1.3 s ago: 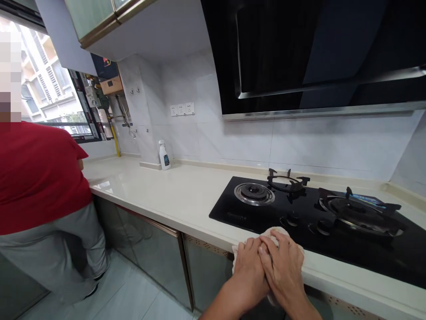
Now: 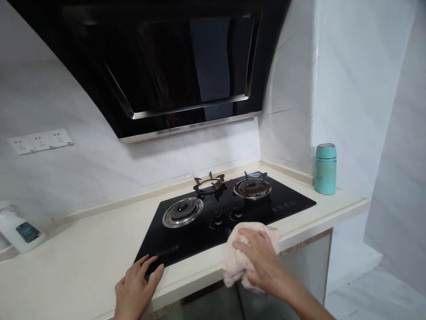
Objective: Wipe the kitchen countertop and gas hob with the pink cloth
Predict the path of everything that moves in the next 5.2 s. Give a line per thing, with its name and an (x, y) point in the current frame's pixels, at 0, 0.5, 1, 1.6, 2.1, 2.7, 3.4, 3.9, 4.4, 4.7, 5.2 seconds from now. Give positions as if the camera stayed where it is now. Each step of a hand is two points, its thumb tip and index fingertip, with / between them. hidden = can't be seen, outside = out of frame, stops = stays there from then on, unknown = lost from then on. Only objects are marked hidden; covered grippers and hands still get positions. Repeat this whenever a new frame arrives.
pink cloth: (248, 254) (298, 211) (262, 223) (261, 225) (245, 243) (239, 245) (253, 208) (235, 202) (219, 204) (203, 219) (168, 257)
right hand: (253, 273)/(234, 247) (299, 206)/(299, 190) (259, 221)/(254, 214) (256, 223)/(254, 209) (247, 245)/(233, 228) (240, 240)/(228, 228) (253, 201)/(252, 199) (237, 198)/(236, 194) (216, 203)/(219, 198) (202, 222)/(203, 208) (159, 274)/(169, 247)

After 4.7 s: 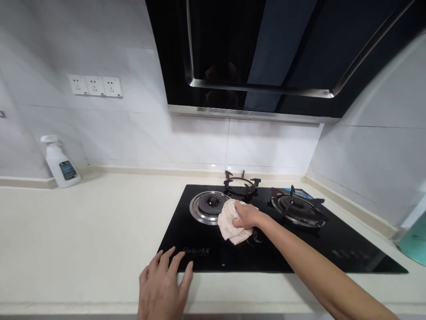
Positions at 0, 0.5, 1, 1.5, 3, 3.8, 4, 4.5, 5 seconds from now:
pink cloth: (234, 221) (198, 256) (280, 261) (344, 258) (262, 221) (228, 222) (229, 242) (288, 256) (363, 248)
left hand: (187, 265)/(182, 255) (182, 260)/(178, 253) (184, 259)/(179, 251) (185, 259)/(179, 250) (183, 261)/(180, 253) (177, 263)/(177, 253) (181, 260)/(178, 252) (182, 257)/(177, 249) (183, 255)/(179, 247)
right hand: (232, 225)/(234, 208) (187, 275)/(198, 243) (282, 272)/(280, 245) (343, 253)/(349, 252) (268, 240)/(263, 224) (213, 247)/(216, 223) (220, 273)/(225, 249) (291, 277)/(288, 261) (360, 249)/(361, 243)

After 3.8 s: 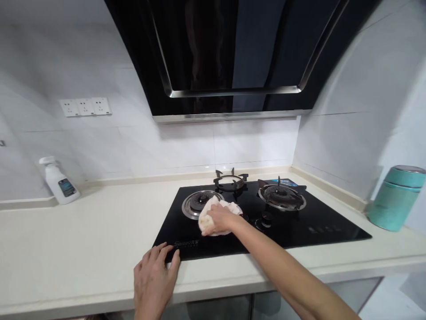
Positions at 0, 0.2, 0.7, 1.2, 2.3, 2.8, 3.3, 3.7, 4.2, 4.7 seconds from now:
pink cloth: (216, 216) (215, 233) (266, 238) (336, 225) (232, 264) (299, 244) (380, 251) (297, 269) outside (339, 267)
left hand: (169, 256)/(170, 248) (172, 253)/(171, 247) (173, 250)/(170, 245) stops
right hand: (202, 239)/(206, 219) (207, 259)/(212, 239) (268, 255)/(266, 243) (332, 225)/(335, 220) (220, 294)/(233, 272) (300, 255)/(304, 244) (375, 250)/(391, 248) (286, 287)/(304, 280) outside/(261, 309) (300, 276)/(307, 261)

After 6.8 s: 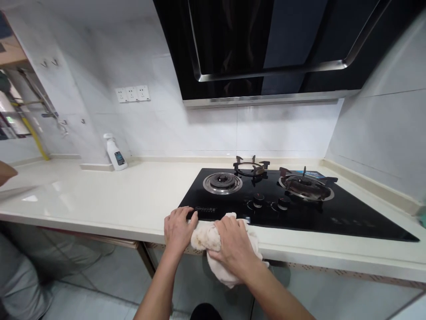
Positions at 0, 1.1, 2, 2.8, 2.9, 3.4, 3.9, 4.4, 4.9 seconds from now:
pink cloth: (225, 246) (235, 270) (250, 246) (170, 241) (158, 240) (240, 242) (208, 246) (162, 232) (237, 241)
left hand: (194, 213)/(194, 210) (234, 266)/(226, 235) (265, 250)/(260, 224) unknown
right hand: (210, 249)/(216, 230) (232, 263)/(237, 250) (260, 227)/(260, 216) (260, 228)/(260, 216) (260, 228)/(259, 215) (262, 231)/(260, 217) (260, 228)/(258, 217) (259, 226)/(257, 214) (263, 226)/(261, 215)

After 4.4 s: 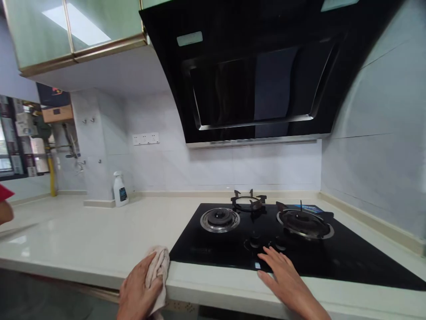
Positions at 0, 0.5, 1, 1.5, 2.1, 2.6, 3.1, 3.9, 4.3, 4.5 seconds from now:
pink cloth: (156, 278) (235, 292) (173, 281) (163, 269) (236, 279) (176, 263) (220, 257) (207, 251) (209, 265) (208, 266)
left hand: (157, 274)/(158, 255) (250, 296)/(245, 268) (177, 274)/(175, 256) (179, 257)/(175, 242) (250, 272)/(248, 247) (188, 249)/(182, 235) (234, 246)/(229, 239) (217, 239)/(212, 231) (218, 255)/(214, 240) (218, 257)/(213, 240)

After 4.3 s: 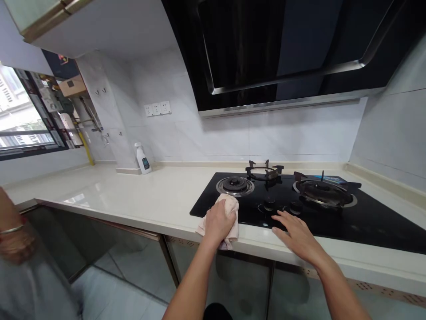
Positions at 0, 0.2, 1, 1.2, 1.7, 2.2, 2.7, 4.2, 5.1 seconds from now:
pink cloth: (223, 220) (222, 221) (223, 223) (223, 224) (223, 227) (214, 226) (231, 224) (279, 231) (218, 219)
left hand: (231, 213)/(227, 202) (231, 214)/(226, 202) (232, 217)/(226, 204) (233, 218)/(228, 204) (183, 216)/(186, 215) (180, 224)/(186, 222) stops
right hand: (274, 228)/(271, 219) (274, 228)/(272, 219) (275, 230)/(273, 220) (275, 231)/(273, 221) (277, 225)/(276, 217) (206, 227)/(209, 212) (234, 224)/(230, 217) (282, 243)/(281, 238) (221, 229)/(218, 223)

